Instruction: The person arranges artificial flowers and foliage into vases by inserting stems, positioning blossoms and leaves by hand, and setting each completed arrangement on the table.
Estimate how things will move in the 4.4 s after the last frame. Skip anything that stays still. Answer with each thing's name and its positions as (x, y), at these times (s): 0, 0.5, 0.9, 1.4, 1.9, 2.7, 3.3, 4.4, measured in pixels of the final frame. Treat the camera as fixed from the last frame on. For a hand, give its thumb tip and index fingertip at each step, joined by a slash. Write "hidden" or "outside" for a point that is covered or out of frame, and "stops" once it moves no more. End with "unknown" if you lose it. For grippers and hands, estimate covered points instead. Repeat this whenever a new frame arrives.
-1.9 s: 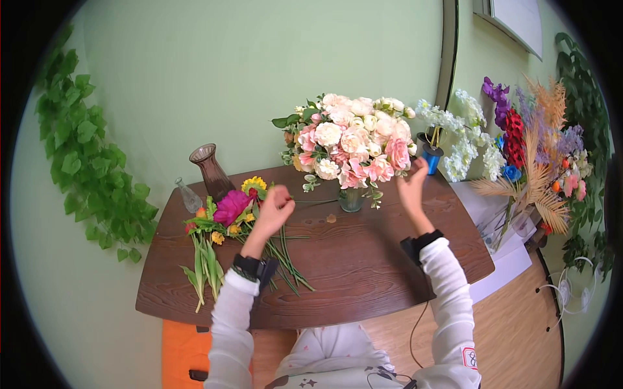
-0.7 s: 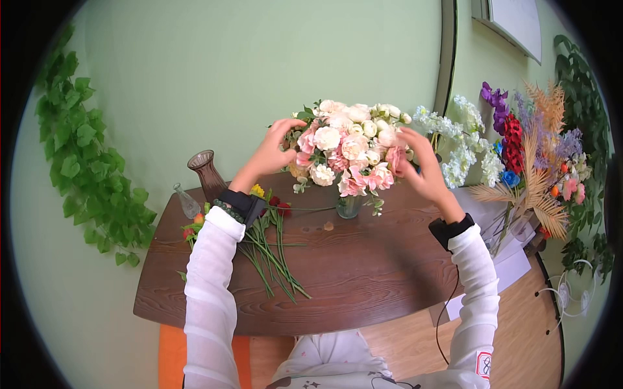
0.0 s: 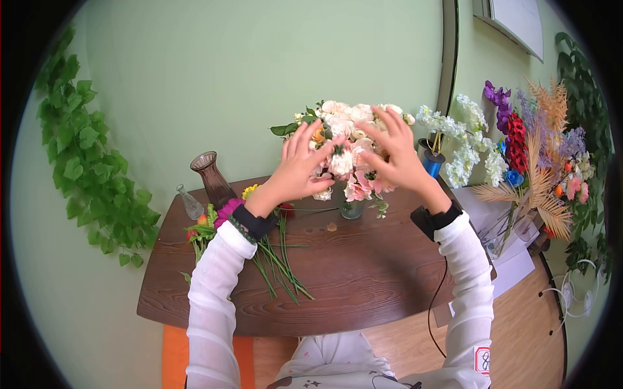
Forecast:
left hand: (330, 180)/(342, 142) (320, 108)/(324, 104) (342, 117)/(342, 111) (339, 114)/(337, 111) (344, 104)/(346, 102) (344, 107)/(344, 104) (326, 116)/(326, 116) (286, 131)/(291, 120)
right hand: (366, 155)/(360, 127) (367, 133)/(361, 115) (359, 135)/(360, 117) (358, 135)/(359, 119) (359, 136)/(357, 119) (365, 128)/(362, 113) (377, 90)/(367, 94) (427, 162)/(422, 154)

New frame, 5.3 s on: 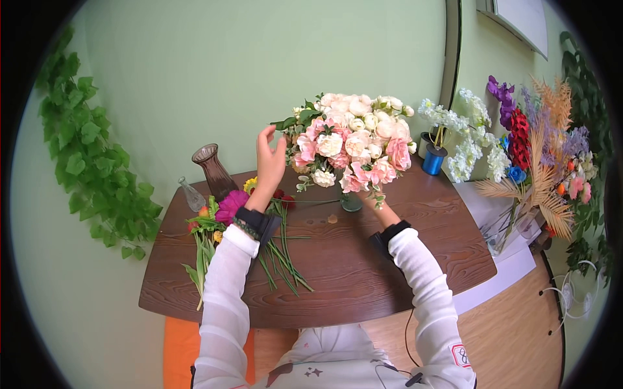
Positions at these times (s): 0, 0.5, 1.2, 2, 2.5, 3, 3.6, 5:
pink and white rose bouquet in a clear glass vase: (351, 146) (359, 130) (363, 124) stops
ribbed purple glass vase: (214, 172) (214, 172) (214, 172) (214, 172) (214, 172) (214, 172) (214, 172) (216, 149)
left hand: (282, 144)/(272, 130) (276, 222)/(269, 207) (281, 250)/(280, 240) (288, 261)/(288, 250) (282, 284)/(284, 274) (279, 295)/(279, 286) (249, 264)/(251, 255) (221, 144)/(206, 137)
right hand: (350, 181)/(353, 171) (353, 161)/(377, 148) (358, 153)/(382, 142) (390, 176)/(388, 178) (363, 274)/(362, 286) (362, 280)/(362, 292) stops

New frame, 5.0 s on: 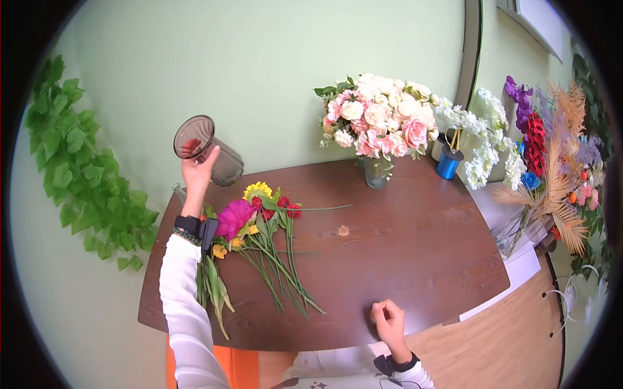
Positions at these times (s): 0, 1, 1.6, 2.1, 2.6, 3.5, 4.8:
ribbed purple glass vase: (211, 154) (337, 269) stops
red tulip: (194, 287) (194, 287) (194, 287) (194, 287) (194, 287) (144, 257) (216, 283)
yellow tulip: hidden hidden hidden hidden hidden (157, 259) (227, 291)
orange tulip: hidden hidden hidden hidden hidden (148, 236) (221, 255)
small dusky pink tulip: hidden hidden hidden hidden hidden (147, 256) (192, 292)
left hand: (216, 148)/(199, 140) (350, 277)/(336, 245) (310, 269)/(303, 241) (209, 264)/(199, 258) (226, 284)/(190, 259) (165, 269)/(142, 253) (191, 278)/(188, 274)

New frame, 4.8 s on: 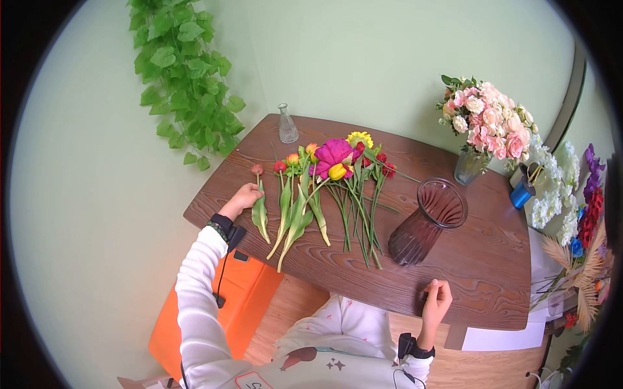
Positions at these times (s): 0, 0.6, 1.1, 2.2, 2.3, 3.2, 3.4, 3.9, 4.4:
red tulip: (284, 206) (286, 206) (269, 184) (256, 174) (253, 174) (264, 206) (263, 206) (255, 184) (267, 198)
yellow tulip: (303, 212) (303, 212) (303, 212) (303, 212) (303, 212) (307, 213) (307, 209) (325, 178) (355, 199)
left hand: (263, 192)/(259, 188) (291, 195)/(277, 184) (276, 175)/(269, 171) (261, 169)/(268, 156) (257, 169)/(264, 155) (262, 194)/(263, 187) (263, 194)/(263, 188) (260, 174)/(257, 171) (268, 181)/(264, 169)
right hand: (436, 280)/(430, 289) (436, 280)/(431, 288) (435, 280)/(430, 289) (425, 276)/(420, 285) (408, 277)/(405, 284) (314, 184)/(317, 188) (316, 184)/(316, 189) (345, 158)/(339, 163) (360, 200)/(355, 191)

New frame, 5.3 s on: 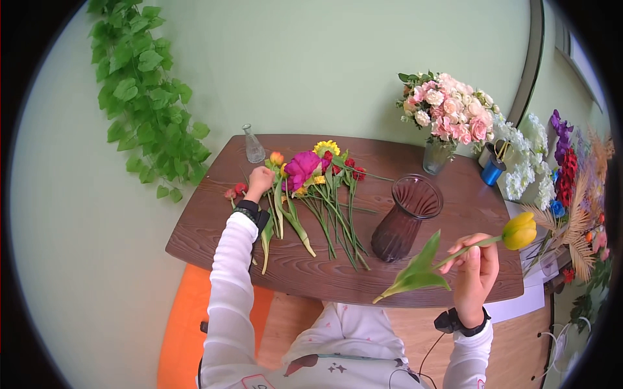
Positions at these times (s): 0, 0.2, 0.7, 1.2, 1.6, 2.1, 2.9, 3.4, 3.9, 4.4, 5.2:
red tulip: (265, 236) (265, 236) (265, 236) (265, 236) (265, 236) (259, 223) (277, 112) (448, 102) (414, 161) (403, 180) (395, 181)
yellow tulip: (443, 263) (438, 260) (429, 249) (431, 254) (425, 254) (424, 254) (507, 177) (504, 149) (455, 170) (439, 186) (445, 187)
orange tulip: (277, 196) (262, 184) (268, 206) (259, 229) (268, 228) (285, 231) stops
left hand: (275, 173)/(270, 176) (257, 158)/(258, 160) (267, 163)/(274, 166) (256, 192)/(262, 196) (266, 199)/(272, 199) (250, 198)/(248, 203) (228, 88)/(235, 86) (385, 64)/(384, 63) (403, 150)/(400, 150) (399, 175)/(394, 175) (392, 184)/(391, 181)
right hand: (474, 247)/(466, 241) (477, 236)/(467, 233) (468, 217)/(457, 215) (466, 222)/(456, 222) (460, 223)/(450, 224) (458, 222)/(448, 223) (550, 163)/(550, 147) (535, 129)/(524, 121) (462, 152)/(455, 151) (439, 179)/(438, 182) (442, 186)/(440, 185)

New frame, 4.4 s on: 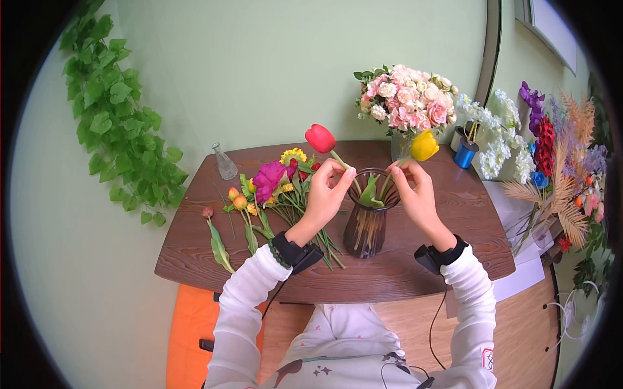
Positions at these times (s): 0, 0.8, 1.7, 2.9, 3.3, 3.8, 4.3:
yellow tulip: hidden hidden (261, 224) (362, 267) (461, 225) (474, 188) (440, 168)
left hand: (352, 171)/(348, 172) (347, 181)/(347, 178) (263, 209)/(258, 205) (356, 276)/(353, 265) (345, 209)/(350, 196) (370, 201)/(371, 190) (376, 191)/(373, 185)
right hand: (395, 169)/(395, 172) (399, 175)/(398, 174) (421, 186)/(423, 170) (367, 260)/(362, 262) (509, 215)/(493, 214) (533, 195)/(516, 187) (468, 163)/(454, 162)

